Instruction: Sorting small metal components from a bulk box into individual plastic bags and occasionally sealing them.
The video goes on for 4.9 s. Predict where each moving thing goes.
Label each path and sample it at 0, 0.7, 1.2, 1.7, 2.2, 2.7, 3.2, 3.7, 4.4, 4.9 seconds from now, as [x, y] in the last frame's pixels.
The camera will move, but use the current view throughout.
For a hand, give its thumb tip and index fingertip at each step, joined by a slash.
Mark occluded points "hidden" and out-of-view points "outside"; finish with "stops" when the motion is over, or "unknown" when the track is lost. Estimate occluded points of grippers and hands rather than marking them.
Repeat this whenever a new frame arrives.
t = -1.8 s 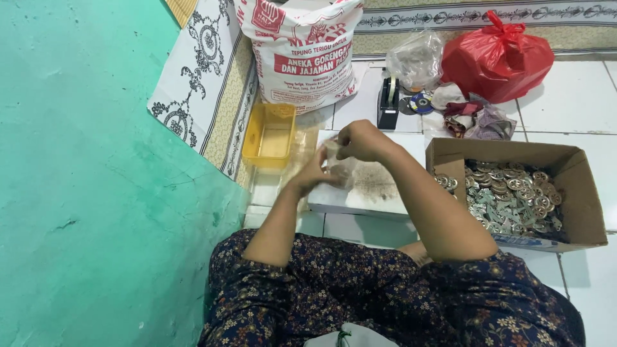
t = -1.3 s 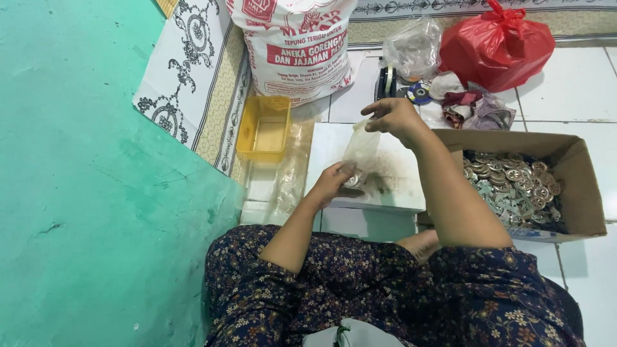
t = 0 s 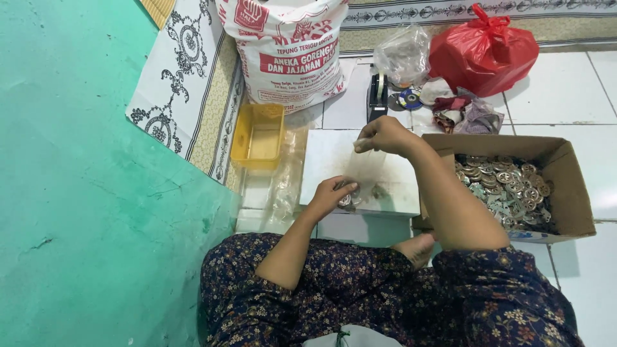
small clear plastic bag of metal parts: [357, 183] [357, 174] [354, 175] [348, 175] [356, 171] [362, 179] stops
left hand: [360, 187]/[356, 182] [356, 186]/[350, 181] [349, 177]/[349, 178] [336, 161]/[340, 168] [353, 153]/[349, 152] [368, 128]/[362, 127] [369, 135]/[364, 127] [365, 141]/[367, 124] [355, 140]/[362, 130] [369, 145]/[369, 133]
right hand: [358, 151]/[359, 145] [391, 103]/[396, 91] [386, 141]/[383, 127] [367, 163]/[368, 150] [364, 153]/[367, 148] [384, 127]/[386, 126] [383, 139]/[388, 129] [394, 144]/[388, 133] [393, 157]/[378, 145] [374, 157]/[382, 143]

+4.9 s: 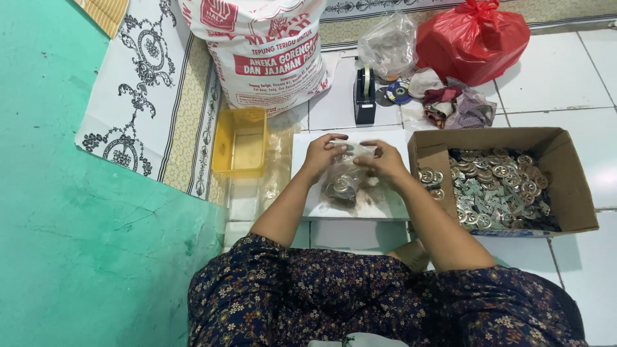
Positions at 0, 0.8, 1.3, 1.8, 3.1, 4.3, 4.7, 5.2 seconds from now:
small clear plastic bag of metal parts: [344, 180] [339, 187] [350, 191] [343, 187] [338, 194] [343, 192] [341, 189] [345, 187]
left hand: [349, 150]/[347, 136] [333, 167]/[335, 160] [345, 189]/[347, 169] [359, 221]/[338, 181] [345, 193]/[334, 185] [339, 189]/[343, 171] [344, 199]/[337, 174] [348, 199]/[337, 171]
right hand: [354, 161]/[362, 146] [359, 179]/[353, 174] [364, 182]/[353, 176] [346, 176]/[349, 166] [348, 183]/[351, 173] [346, 173]/[345, 162] [354, 183]/[351, 179] [365, 174]/[365, 168]

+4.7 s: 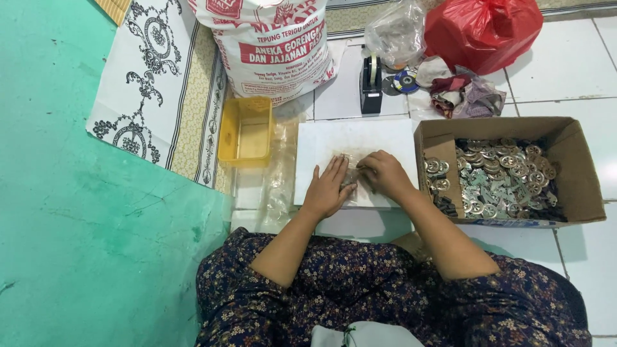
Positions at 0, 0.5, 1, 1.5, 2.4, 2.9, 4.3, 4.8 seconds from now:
left hand: [354, 186]/[347, 161] [358, 186]/[347, 159] [343, 171]/[349, 160] [336, 159]/[339, 156] [338, 184]/[344, 160] [345, 159]/[344, 160] [370, 103]/[371, 93] [365, 102]/[368, 89]
right hand: [365, 170]/[361, 166] [375, 161]/[375, 155] [349, 183]/[353, 170] [361, 157]/[358, 157] [341, 178]/[344, 156] [368, 126]/[369, 121] [377, 89]/[384, 95] [376, 108]/[381, 113]

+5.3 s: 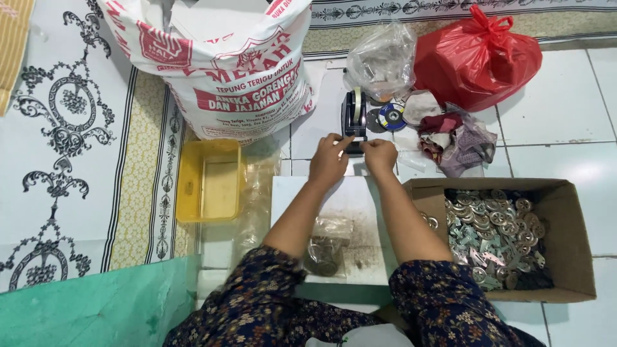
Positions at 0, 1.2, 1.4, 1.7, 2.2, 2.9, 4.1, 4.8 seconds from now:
left hand: [342, 155]/[352, 138] [329, 244]/[322, 232] [326, 241]/[321, 236] [326, 241]/[322, 237] [321, 247]/[319, 244] [313, 248]/[310, 246] [318, 265]/[320, 240] [320, 219]/[312, 205]
right hand: [364, 146]/[366, 148] [322, 238]/[323, 234] [316, 239]/[318, 235] [319, 236]/[322, 230] [323, 234]/[324, 226] [325, 230]/[325, 226] [321, 257]/[316, 234] [344, 220]/[348, 207]

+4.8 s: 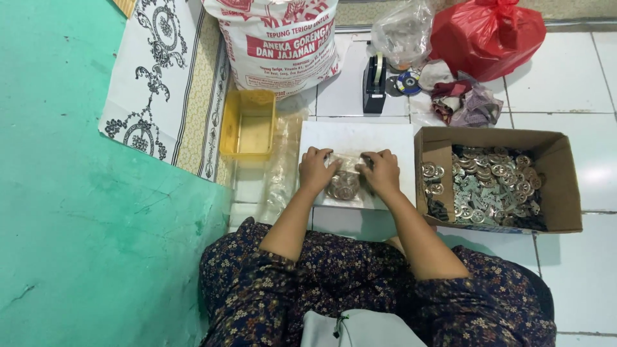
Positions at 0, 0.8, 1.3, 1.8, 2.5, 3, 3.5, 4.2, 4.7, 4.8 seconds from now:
small clear plastic bag of metal parts: [345, 180] [347, 171] [346, 177] [345, 174] [354, 174] [348, 179] [344, 178] [339, 177] [331, 179] [327, 177]
left hand: [338, 163]/[332, 152] [331, 183]/[333, 187] [344, 183]/[347, 167] [337, 184]/[321, 174] [347, 189]/[330, 163] [347, 186]/[332, 166] [334, 173]/[337, 157] [333, 188]/[319, 179] [328, 179]/[313, 172] [329, 184]/[313, 171]
right hand: [359, 166]/[362, 156] [360, 188]/[360, 188] [349, 181]/[343, 162] [349, 164]/[355, 146] [365, 159]/[367, 157] [356, 178]/[360, 171] [355, 176]/[351, 161] [350, 177]/[360, 167] [343, 176]/[348, 176] [337, 173]/[342, 176]

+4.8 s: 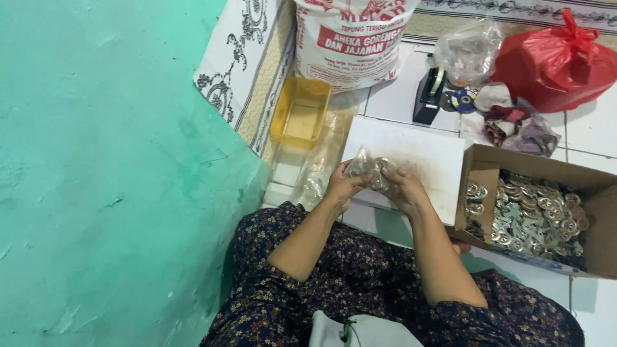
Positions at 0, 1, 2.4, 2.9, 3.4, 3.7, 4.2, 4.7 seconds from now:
small clear plastic bag of metal parts: [370, 171] [298, 166] [284, 171] [283, 167] [286, 169] [289, 168] [275, 177] [275, 177]
left hand: [372, 177]/[356, 163] [285, 163]/[275, 161] [281, 175]/[283, 176] [278, 175]/[278, 170] [282, 174]/[279, 173] [281, 167]/[283, 161] [342, 148]/[344, 138] [488, 191]/[497, 181]
right hand: [382, 168]/[385, 172] [303, 162]/[304, 159] [291, 170]/[289, 167] [291, 174]/[293, 175] [290, 181]/[289, 179] [293, 178]/[291, 171] [357, 162]/[356, 151] [497, 202]/[503, 192]

